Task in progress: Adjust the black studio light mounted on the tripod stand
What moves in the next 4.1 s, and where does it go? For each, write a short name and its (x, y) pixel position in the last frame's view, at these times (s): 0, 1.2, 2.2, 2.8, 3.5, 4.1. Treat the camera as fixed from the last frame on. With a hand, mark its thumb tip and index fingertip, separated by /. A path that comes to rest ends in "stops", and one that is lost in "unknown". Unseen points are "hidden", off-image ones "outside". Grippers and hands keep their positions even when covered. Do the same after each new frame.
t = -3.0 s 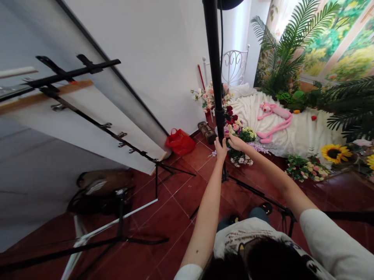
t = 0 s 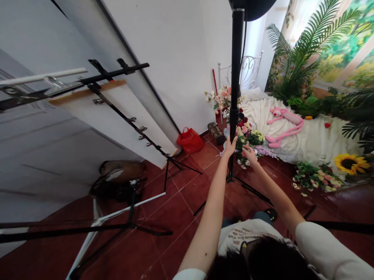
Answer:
black studio light on tripod stand: (234, 117) (356, 192) stops
black red-striped studio light on tripod stand: (351, 227) (351, 227) outside outside outside outside
left hand: (236, 136)/(235, 137) outside outside outside outside outside
right hand: (241, 147)/(241, 147) (371, 250)/outside outside outside outside outside

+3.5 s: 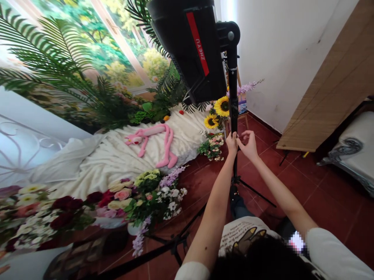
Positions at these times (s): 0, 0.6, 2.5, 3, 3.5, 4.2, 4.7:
black red-striped studio light on tripod stand: (234, 113) (233, 109) (235, 132) stops
left hand: (235, 130)/(238, 137) (236, 129)/(238, 138) (242, 137)/(239, 137) stops
right hand: (239, 140)/(243, 136) (225, 111)/(231, 108) (239, 149)/(239, 141) (244, 145)/(245, 142) (243, 144)/(246, 147) (240, 145)/(242, 148) (238, 144)/(242, 147)

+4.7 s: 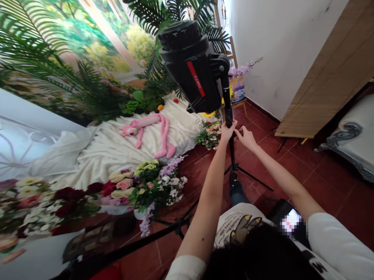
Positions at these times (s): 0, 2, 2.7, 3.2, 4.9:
black studio light on tripod stand: (99, 261) hidden hidden outside hidden
black red-striped studio light on tripod stand: (228, 115) (199, 177) stops
left hand: (239, 121)/(235, 121) outside/(40, 275) outside/(56, 273) outside/(57, 274) outside/(56, 273)
right hand: (234, 130)/(238, 134) (129, 229)/(139, 228) (80, 244)/(76, 253) (77, 250)/(71, 251) (58, 276)/(22, 268)

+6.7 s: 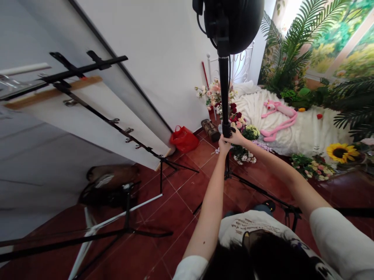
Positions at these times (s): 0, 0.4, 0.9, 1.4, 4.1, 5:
black studio light on tripod stand: (226, 109) (225, 108) (226, 109) (225, 108) (224, 109) (274, 153)
left hand: (233, 136)/(230, 134) (232, 135)/(229, 135) (232, 136)/(229, 135) (232, 136)/(229, 135) (232, 135)/(229, 135) (237, 168)/(232, 166)
right hand: (221, 139)/(225, 134) (231, 143)/(229, 134) (233, 132)/(230, 131) (230, 130)/(230, 131) (234, 138)/(233, 145) (293, 185)/(286, 188)

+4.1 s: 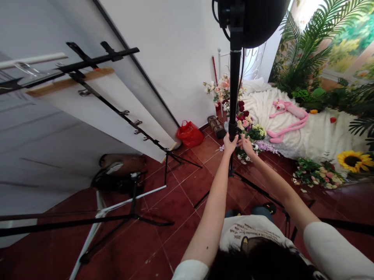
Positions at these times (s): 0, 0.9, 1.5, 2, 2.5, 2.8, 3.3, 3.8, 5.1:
black studio light on tripod stand: (233, 109) (362, 189) stops
black red-striped studio light on tripod stand: (354, 227) (354, 227) (354, 227) outside outside outside outside outside hidden
left hand: (237, 135)/(235, 134) (240, 168)/(235, 166) outside/(372, 207) outside outside stops
right hand: (240, 138)/(238, 145) (298, 192)/(291, 194) (368, 252)/(361, 249) outside outside outside outside outside outside

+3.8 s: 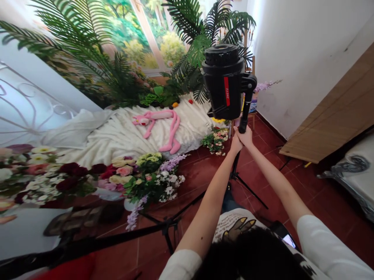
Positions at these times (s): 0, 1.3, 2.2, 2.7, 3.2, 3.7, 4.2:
black red-striped studio light on tripod stand: (243, 123) (247, 109) stops
right hand: (234, 128)/(239, 128) (238, 115)/(244, 108) (248, 137)/(249, 147) unknown

